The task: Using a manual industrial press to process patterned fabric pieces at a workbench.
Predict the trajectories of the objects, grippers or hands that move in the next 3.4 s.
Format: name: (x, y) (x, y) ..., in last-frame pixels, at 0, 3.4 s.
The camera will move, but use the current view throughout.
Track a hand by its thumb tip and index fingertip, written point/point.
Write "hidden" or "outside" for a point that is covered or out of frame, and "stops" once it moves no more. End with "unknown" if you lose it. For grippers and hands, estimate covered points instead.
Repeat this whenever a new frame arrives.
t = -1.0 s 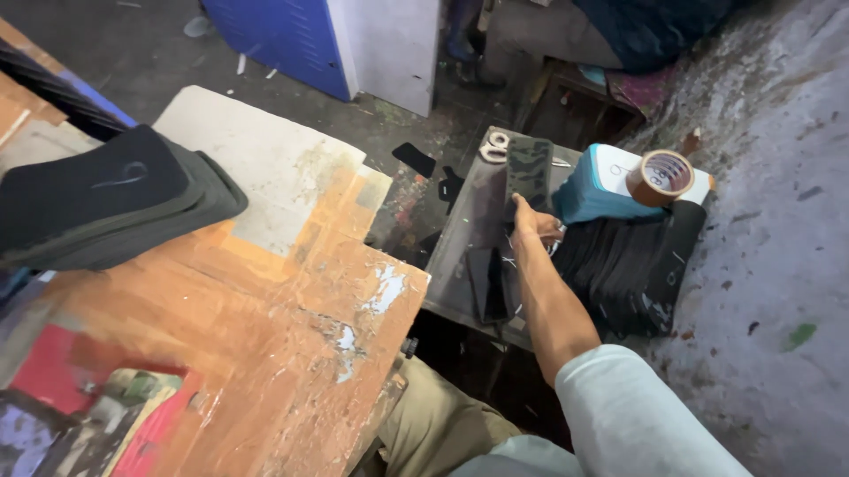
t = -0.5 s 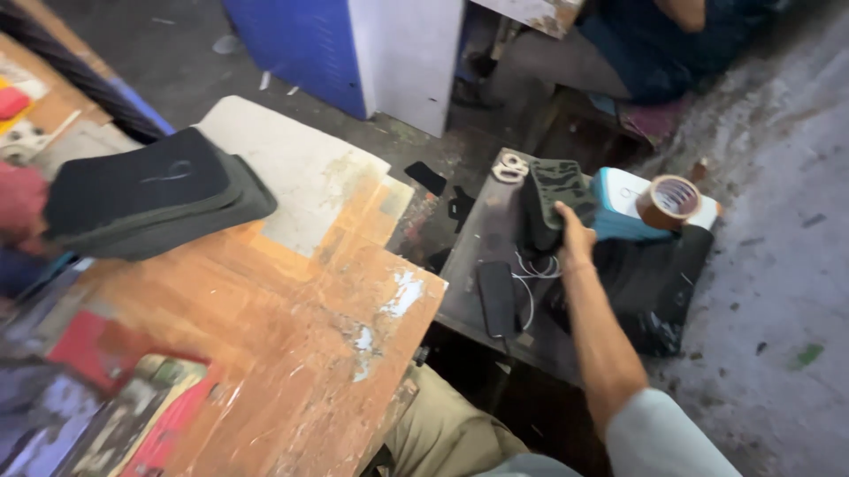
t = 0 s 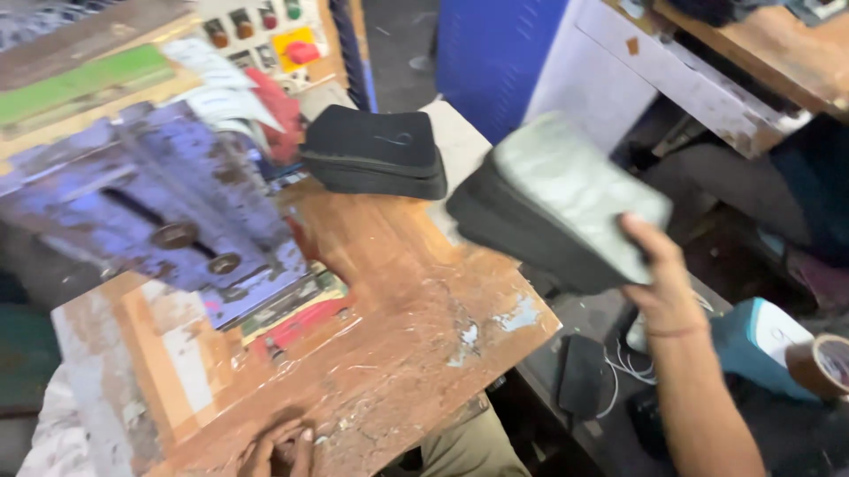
thick stack of camouflage fabric pieces: (557, 205) (404, 215)
right hand: (630, 222)/(614, 213) (526, 261)/(525, 221)

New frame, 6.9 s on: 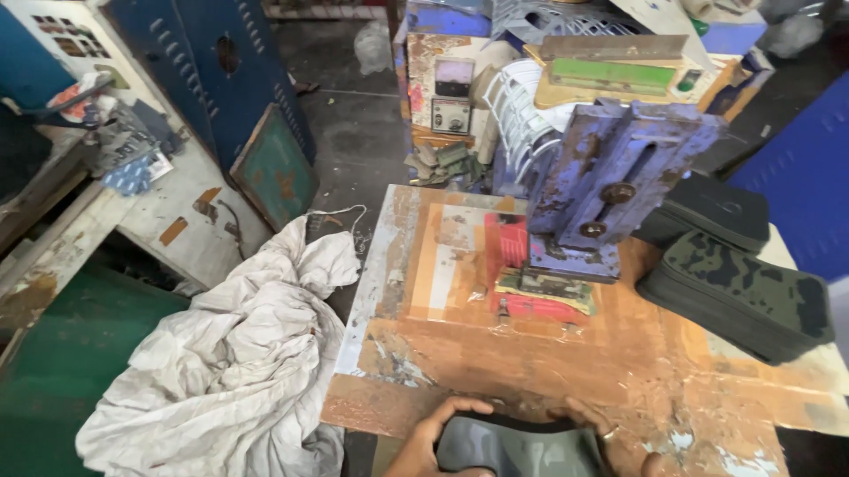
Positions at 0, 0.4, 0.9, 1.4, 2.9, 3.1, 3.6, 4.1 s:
thin stack of camouflage fabric pieces: (520, 448) outside (739, 400) (730, 381) (720, 395) stops
camouflage fabric piece: hidden hidden hidden (719, 377) (547, 309) stops
camouflage fabric piece: hidden hidden hidden hidden (729, 396) (729, 396) (729, 396) (728, 378)
left hand: (487, 476)/(487, 411) (509, 464)/(504, 409) (473, 409)/(468, 371) (422, 370)/(413, 350) (432, 376)/(424, 354) (434, 380)/(428, 358) (432, 383)/(425, 364) (430, 384)/(423, 363)

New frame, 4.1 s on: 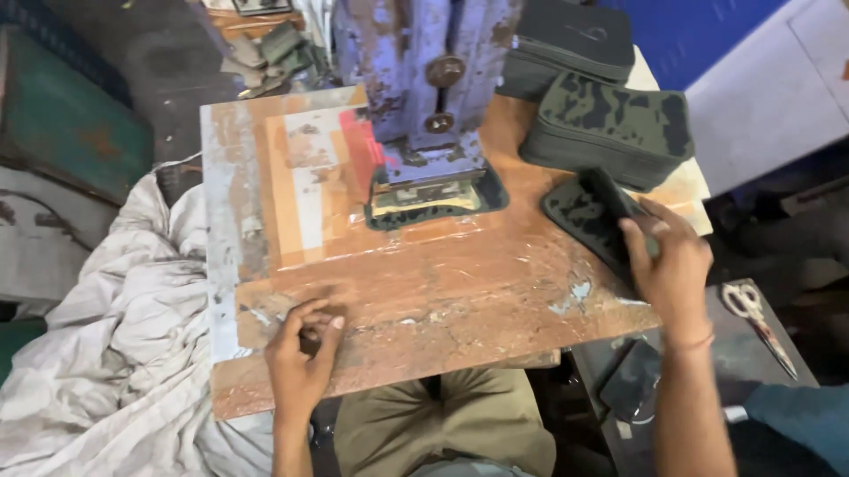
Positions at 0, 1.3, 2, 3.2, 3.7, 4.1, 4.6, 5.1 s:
camouflage fabric piece: (436, 197) (314, 312) (306, 304) (261, 216) stops
camouflage fabric piece: (618, 215) (456, 233) (437, 198) (437, 198) (438, 201) (356, 285) (318, 310) (314, 309)
camouflage fabric piece: hidden (611, 237) (611, 237) (496, 279) (470, 278) (470, 279) (439, 203) (430, 200)
left hand: (335, 321)/(320, 302) (262, 358)/(262, 344) (261, 337)/(265, 327) (310, 294)/(299, 272) (371, 224)/(350, 194) (306, 327)/(304, 292) (277, 344)/(281, 340) (276, 339)/(279, 334)
right hand: (599, 245)/(611, 220) (415, 327)/(417, 265) (430, 334)/(425, 284) (491, 319)/(487, 291) (449, 317)/(459, 293) (427, 371)/(434, 305) (385, 282)/(393, 223) (441, 351)/(439, 302)

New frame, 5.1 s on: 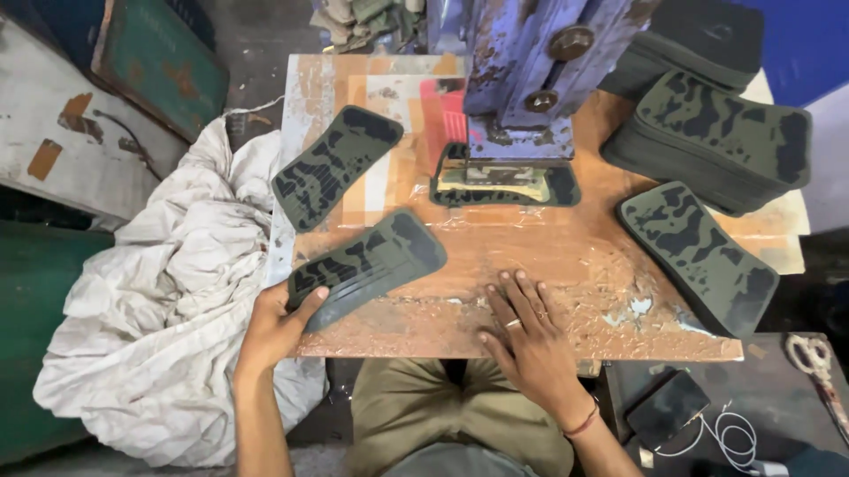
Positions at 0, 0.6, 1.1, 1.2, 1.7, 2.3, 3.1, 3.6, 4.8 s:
camouflage fabric piece: (366, 269) (317, 164) (332, 168) (332, 168) (332, 168) (332, 168) (332, 168) hidden hidden
camouflage fabric piece: (504, 182) (504, 182) (504, 182) (504, 182) (502, 200) (374, 274) (359, 259) (328, 167) (328, 171)
camouflage fabric piece: (699, 257) (690, 252) (533, 277) (530, 277) (528, 281) (514, 183) (508, 185) (508, 185) (390, 271)
camouflage fabric piece: hidden hidden (706, 261) (706, 261) (706, 261) (706, 261) (706, 261) (695, 247) (535, 250)
left hand: (326, 290)/(327, 286) (291, 184)/(276, 163) (398, 252)/(375, 212) (399, 233)/(372, 194) (439, 226)/(439, 205) (333, 297)/(334, 299) (322, 287)/(324, 282) (303, 205)/(256, 171) (335, 312)/(336, 279)
right hand: (485, 336)/(493, 287) (649, 262)/(683, 228) (494, 309)/(509, 274) (491, 305)/(505, 273) (464, 349)/(485, 294) (438, 251)/(458, 192) (490, 333)/(499, 288) (666, 269)/(687, 240) (471, 339)/(486, 274)

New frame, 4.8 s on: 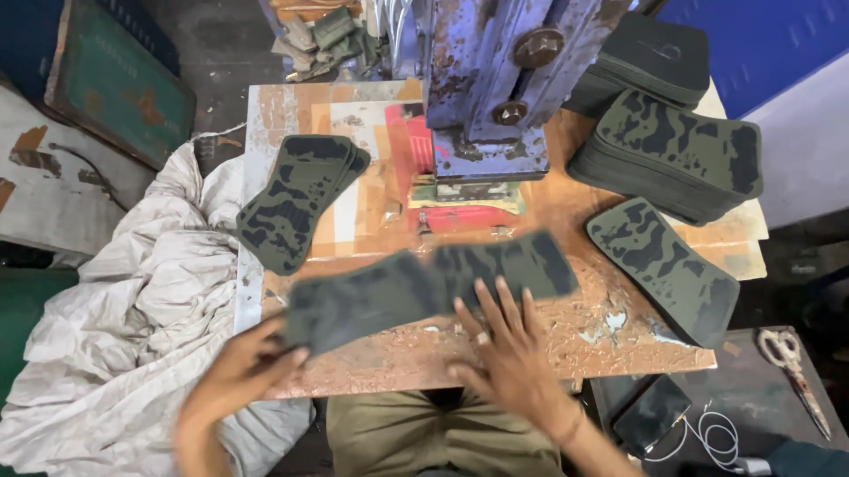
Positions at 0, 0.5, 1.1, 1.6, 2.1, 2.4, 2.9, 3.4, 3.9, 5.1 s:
camouflage fabric piece: (363, 302) (347, 317) (337, 310) (291, 201) (298, 207) (298, 207) (298, 207) (298, 207) (298, 207) hidden
camouflage fabric piece: (504, 272) (470, 211) (472, 207) (472, 207) (472, 207) (472, 204) (355, 296) (348, 315) (347, 305) (291, 195)
camouflage fabric piece: (665, 268) (665, 268) (665, 268) (652, 257) (517, 303) (505, 298) (508, 291) (473, 213) (475, 197) (475, 197)
camouflage fabric piece: hidden hidden hidden hidden (664, 272) (664, 272) (664, 272) (664, 272) (664, 272) (648, 234)
left hand: (309, 347)/(309, 313) (303, 336)/(302, 339) (297, 333)/(298, 324) (272, 232)/(215, 198) (360, 278)/(332, 241) (411, 226)/(394, 196) (309, 342)/(309, 303) (303, 339)/(304, 337) (303, 329)/(305, 319) (499, 373)/(481, 264)
right hand: (449, 365)/(459, 299) (413, 281)/(428, 226) (463, 354)/(469, 308) (630, 278)/(647, 247) (480, 341)/(493, 305) (468, 331)/(478, 305) (449, 383)/(465, 315) (410, 284)/(427, 226) (464, 349)/(468, 300) (633, 255)/(645, 241)

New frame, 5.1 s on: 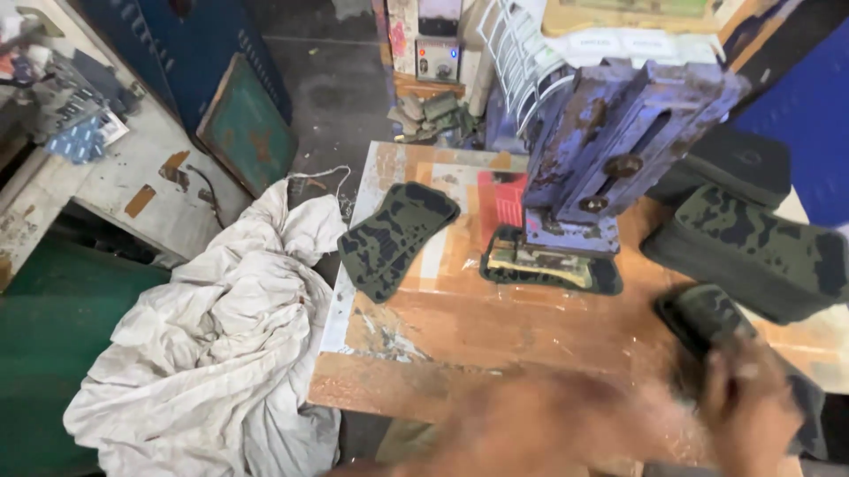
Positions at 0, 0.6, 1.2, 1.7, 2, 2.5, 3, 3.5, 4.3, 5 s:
camouflage fabric piece: (549, 266) (548, 266) (399, 378) (399, 356) (392, 251) (396, 236) stops
camouflage fabric piece: (723, 338) (584, 361) (569, 328) (550, 282) (546, 286) (546, 272) stops
camouflage fabric piece: hidden (735, 374) (735, 374) (735, 374) (735, 374) (735, 374) (735, 374) (735, 374) (723, 363) (585, 361)
left hand: (574, 428)/(568, 328) (499, 273)/(493, 249) (350, 388)/(350, 374) (352, 359)/(356, 347) (360, 263)/(344, 233) (409, 268)/(381, 208) (402, 269)/(389, 209) (427, 341)/(417, 308) (426, 346)/(421, 325) (428, 340)/(423, 320)
right hand: (706, 357)/(720, 345) (541, 391)/(554, 363) (504, 401)/(523, 338) (471, 328)/(492, 283) (482, 340)/(496, 296) (564, 374)/(545, 352) (562, 371)/(535, 378) (554, 377)/(533, 368) (665, 359)/(705, 327) (549, 391)/(562, 364)

